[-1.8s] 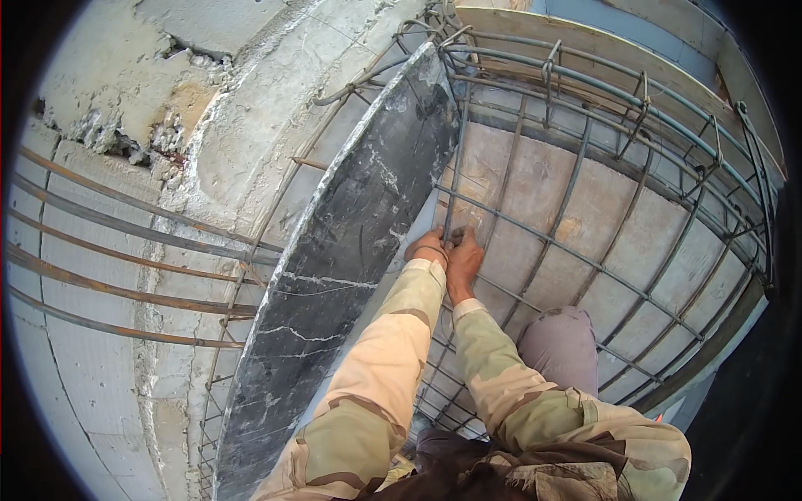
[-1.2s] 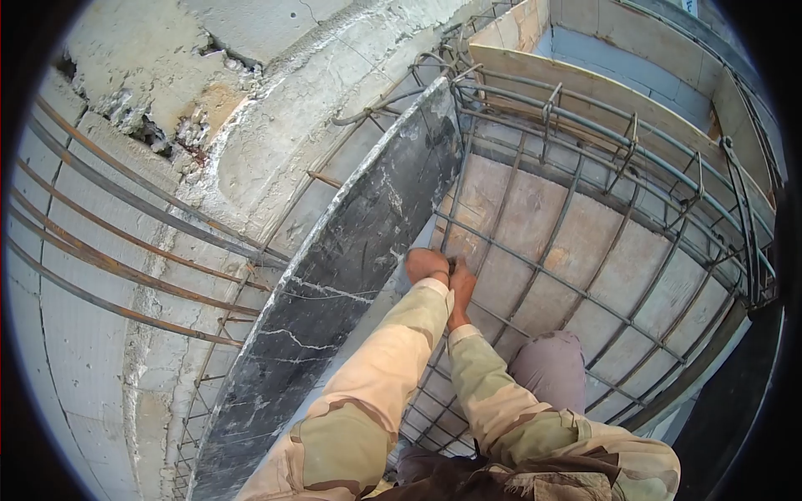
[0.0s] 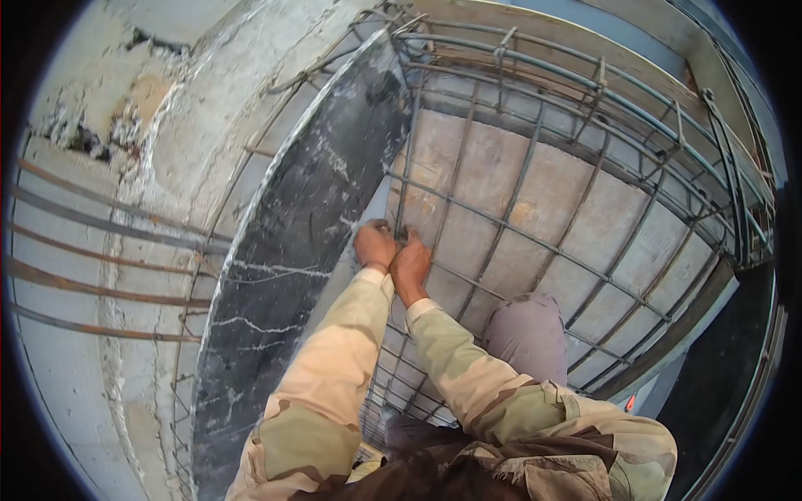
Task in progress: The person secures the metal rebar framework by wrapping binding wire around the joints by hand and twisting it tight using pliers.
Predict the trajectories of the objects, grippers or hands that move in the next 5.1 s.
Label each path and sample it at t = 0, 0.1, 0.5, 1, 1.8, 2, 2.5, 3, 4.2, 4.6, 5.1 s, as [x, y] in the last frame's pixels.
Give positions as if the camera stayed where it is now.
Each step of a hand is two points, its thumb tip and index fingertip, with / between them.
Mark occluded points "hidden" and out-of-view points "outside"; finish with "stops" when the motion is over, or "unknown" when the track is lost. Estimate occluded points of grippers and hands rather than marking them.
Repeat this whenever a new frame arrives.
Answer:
thin binding wire: [396, 234] [383, 240] [348, 249] [358, 248] hidden hidden hidden hidden [359, 250] [355, 256] [349, 255]
left hand: [385, 231]/[382, 230] [377, 246]/[376, 240] [388, 239]/[389, 235] [395, 235]/[387, 238] [385, 244]/[381, 239] [384, 244]/[379, 240] [387, 241]/[383, 238] [406, 232]/[408, 235] [392, 221]/[393, 232] [388, 227]/[389, 228] [380, 239]/[387, 234]
right hand: [401, 241]/[407, 231] [398, 243]/[405, 228] [395, 238]/[402, 233] [395, 230]/[397, 225] [368, 228]/[373, 215] [367, 232]/[372, 217] [368, 230]/[376, 216] [388, 219]/[389, 209] [394, 236]/[397, 236] [387, 246]/[397, 238] [381, 229]/[385, 219]

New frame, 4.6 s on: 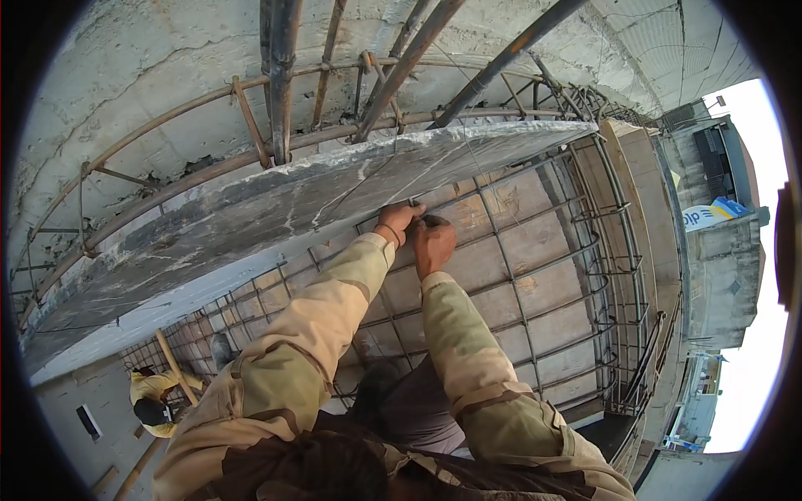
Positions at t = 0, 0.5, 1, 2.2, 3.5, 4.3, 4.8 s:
metal pliers: [648, 351] [648, 351] [648, 351] [648, 351] [650, 347] [470, 303] [355, 335]
thin binding wire: [420, 213] [418, 207] [395, 221] hidden [456, 219] [460, 238] [460, 238]
left hand: [423, 204]/[420, 205] [414, 208]/[418, 209] [401, 234]/[397, 223] [437, 245]/[424, 239] [413, 232]/[411, 223] [317, 306]/[322, 291] [157, 429]/[157, 417]
right hand: [419, 221]/[428, 221] [433, 206]/[440, 201] [416, 208]/[423, 208] [436, 240]/[436, 238] [636, 364]/[651, 357] [485, 284]/[463, 289] [360, 320]/[347, 323]

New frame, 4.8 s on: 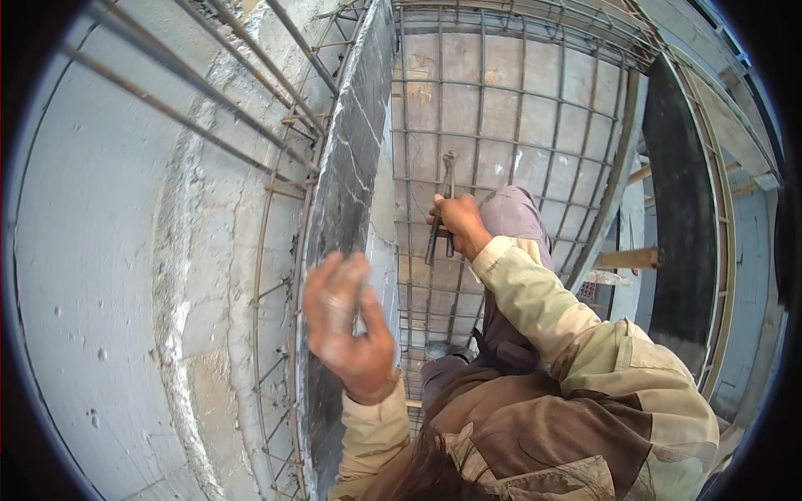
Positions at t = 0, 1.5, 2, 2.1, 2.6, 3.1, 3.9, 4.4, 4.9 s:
metal pliers: [445, 203] [408, 166] [409, 162] [409, 163] [412, 162] [413, 169] [411, 169] [422, 150] [424, 149]
thin binding wire: [414, 194] [414, 194] [402, 170] [400, 165] [389, 141] stops
left hand: [377, 283]/[363, 255] [357, 298]/[307, 261] [356, 297]/[305, 260] [356, 295]/[304, 259] [354, 294]/[303, 259] [353, 298]/[300, 260] [353, 298]/[296, 261] [355, 305]/[300, 263] [357, 298]/[302, 260]
right hand: [436, 193]/[436, 204] [404, 167]/[404, 171] [403, 164]/[405, 170] [400, 164]/[401, 172] [410, 170]/[419, 169] [419, 163]/[407, 174] [417, 166]/[409, 178] [434, 163]/[439, 164] [435, 154]/[444, 159]

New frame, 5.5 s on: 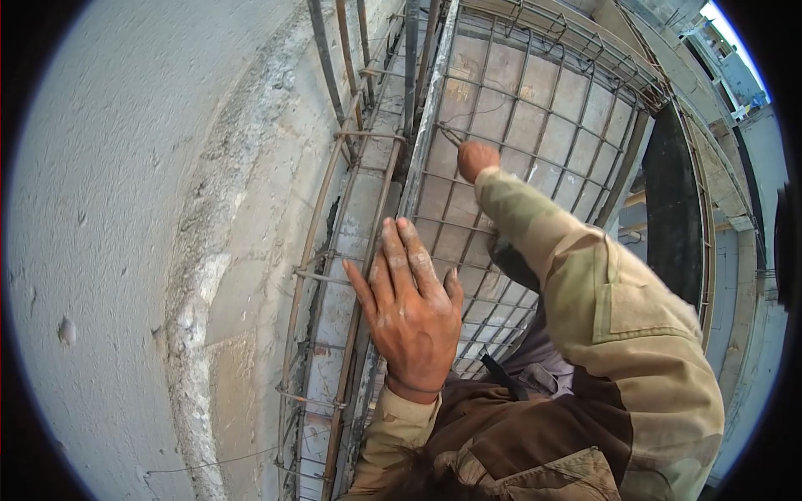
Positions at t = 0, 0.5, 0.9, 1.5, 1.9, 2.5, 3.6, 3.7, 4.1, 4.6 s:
metal pliers: [459, 143] [471, 136] [461, 141] [462, 140] [461, 127] [458, 135] [457, 131] [460, 145] [458, 138] [485, 206]
thin binding wire: [474, 113] [443, 123] [442, 125] hidden hidden hidden hidden hidden hidden hidden
left hand: [448, 274]/[404, 219] [447, 275]/[405, 218] [447, 274]/[403, 218] [450, 277]/[401, 222] [451, 276]/[401, 221] [450, 278]/[402, 219] [449, 277]/[402, 219] [450, 277]/[400, 219] [451, 277]/[402, 220] [466, 273]/[418, 218]
right hand: [459, 154]/[465, 154] [481, 148]/[486, 152] [463, 147]/[470, 158] [461, 144]/[470, 152] [467, 147]/[472, 138] [468, 150]/[475, 148] [475, 154]/[480, 152] [462, 146]/[456, 149] [460, 151]/[465, 153] [482, 205]/[478, 220]

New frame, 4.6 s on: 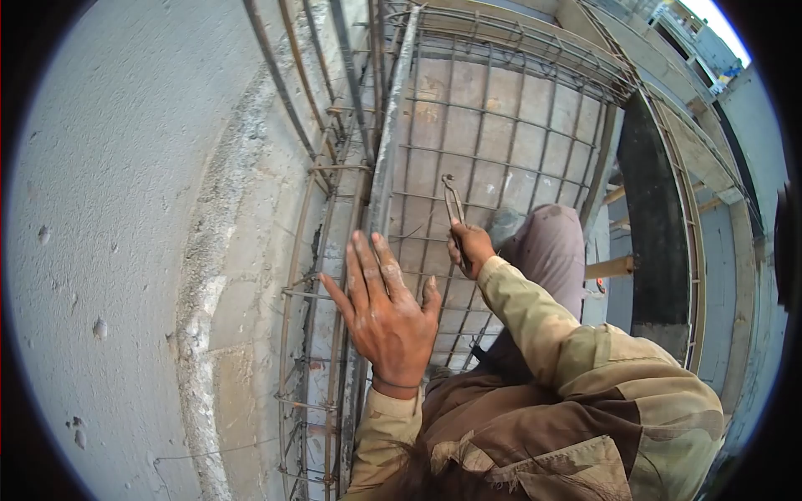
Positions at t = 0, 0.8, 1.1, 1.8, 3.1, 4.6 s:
metal pliers: [456, 219] [448, 289] [457, 307] [711, 240] hidden hidden
thin binding wire: hidden [412, 272] [417, 265] [427, 277] [444, 206] [448, 161]
left hand: [428, 280]/[376, 236] [415, 284]/[432, 287] [415, 285]/[431, 291] [421, 290]/[434, 292] [449, 210]/[459, 210] [437, 159]/[430, 155]
right hand: [454, 219]/[450, 233] [462, 320]/[447, 293] [475, 335]/[456, 313] [705, 250]/[707, 255] [441, 193]/[440, 200] [458, 172]/[460, 175]

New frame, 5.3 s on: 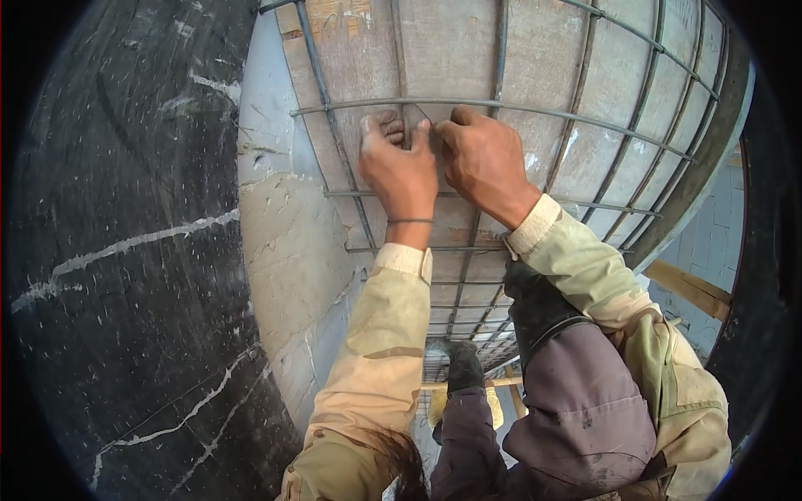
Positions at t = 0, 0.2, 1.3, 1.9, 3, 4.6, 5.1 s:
thin binding wire: [425, 114] [420, 116] [415, 117] [457, 205] [489, 169] [452, 176] [450, 189]
left hand: [417, 124]/[397, 119] [411, 128]/[388, 121] [375, 110]/[367, 118] [349, 133]/[347, 122] [418, 108]/[391, 85] [387, 58]/[375, 54] [374, 81]/[367, 71]
right hand: [450, 145]/[449, 140] [448, 146]/[445, 139] [438, 128]/[438, 119] [419, 128]/[422, 140] [449, 89]/[433, 77] [424, 93]/[417, 80] [417, 107]/[412, 85]

